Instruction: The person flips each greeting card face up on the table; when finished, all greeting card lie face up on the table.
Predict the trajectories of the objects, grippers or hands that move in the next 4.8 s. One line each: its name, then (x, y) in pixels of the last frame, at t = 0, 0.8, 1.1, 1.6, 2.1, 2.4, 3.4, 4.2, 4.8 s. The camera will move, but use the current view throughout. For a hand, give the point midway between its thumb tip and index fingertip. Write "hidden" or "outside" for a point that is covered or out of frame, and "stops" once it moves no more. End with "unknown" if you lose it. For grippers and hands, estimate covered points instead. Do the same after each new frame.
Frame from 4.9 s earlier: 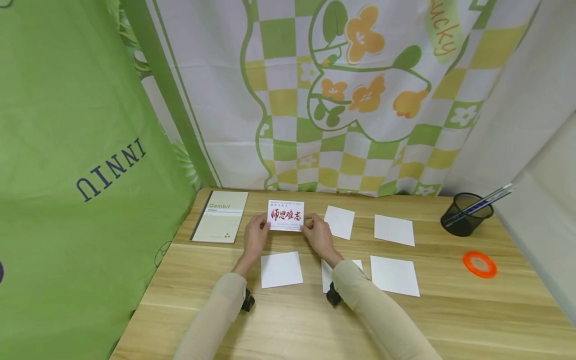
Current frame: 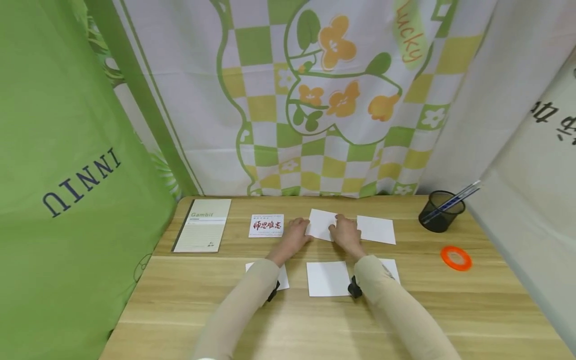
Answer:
left hand: (315, 228) (318, 232) (319, 230) (321, 234) (320, 238) (318, 238) (312, 224) (310, 217) (305, 214)

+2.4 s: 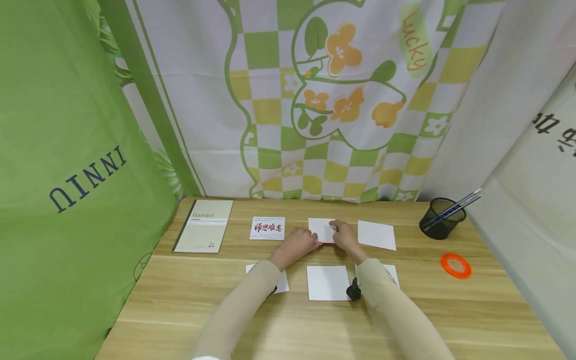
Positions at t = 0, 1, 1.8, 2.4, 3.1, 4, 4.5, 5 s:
peach greeting card with dark lettering: (322, 230) (320, 225) (320, 226) (320, 218) (319, 217) (320, 221) (323, 225) (322, 227)
left hand: (319, 242) (314, 228) (312, 220) (307, 217) (307, 217) (308, 223) (311, 226) (310, 230)

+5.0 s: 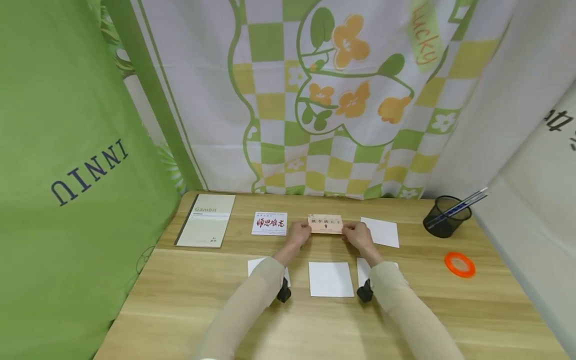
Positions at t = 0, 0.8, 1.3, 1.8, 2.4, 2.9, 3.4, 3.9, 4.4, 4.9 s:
left hand: (312, 227) (313, 227) (314, 223) (340, 219) (367, 232) (365, 241) stops
right hand: (345, 229) (347, 229) (350, 226) (376, 222) (396, 224) (395, 227) (394, 227) (396, 225) (401, 227) (402, 228)

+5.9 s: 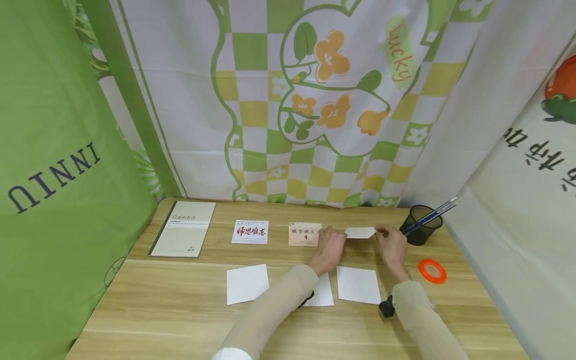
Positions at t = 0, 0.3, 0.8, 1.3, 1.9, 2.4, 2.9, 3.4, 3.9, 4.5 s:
left hand: (343, 242) (343, 236) (344, 226) (342, 226) (341, 225) (344, 227) (345, 230) (346, 233) (348, 238) (351, 247)
right hand: (379, 228) (379, 226) (379, 224) (380, 227) (379, 230) (380, 232) (381, 232) (381, 238) (382, 241) (384, 244)

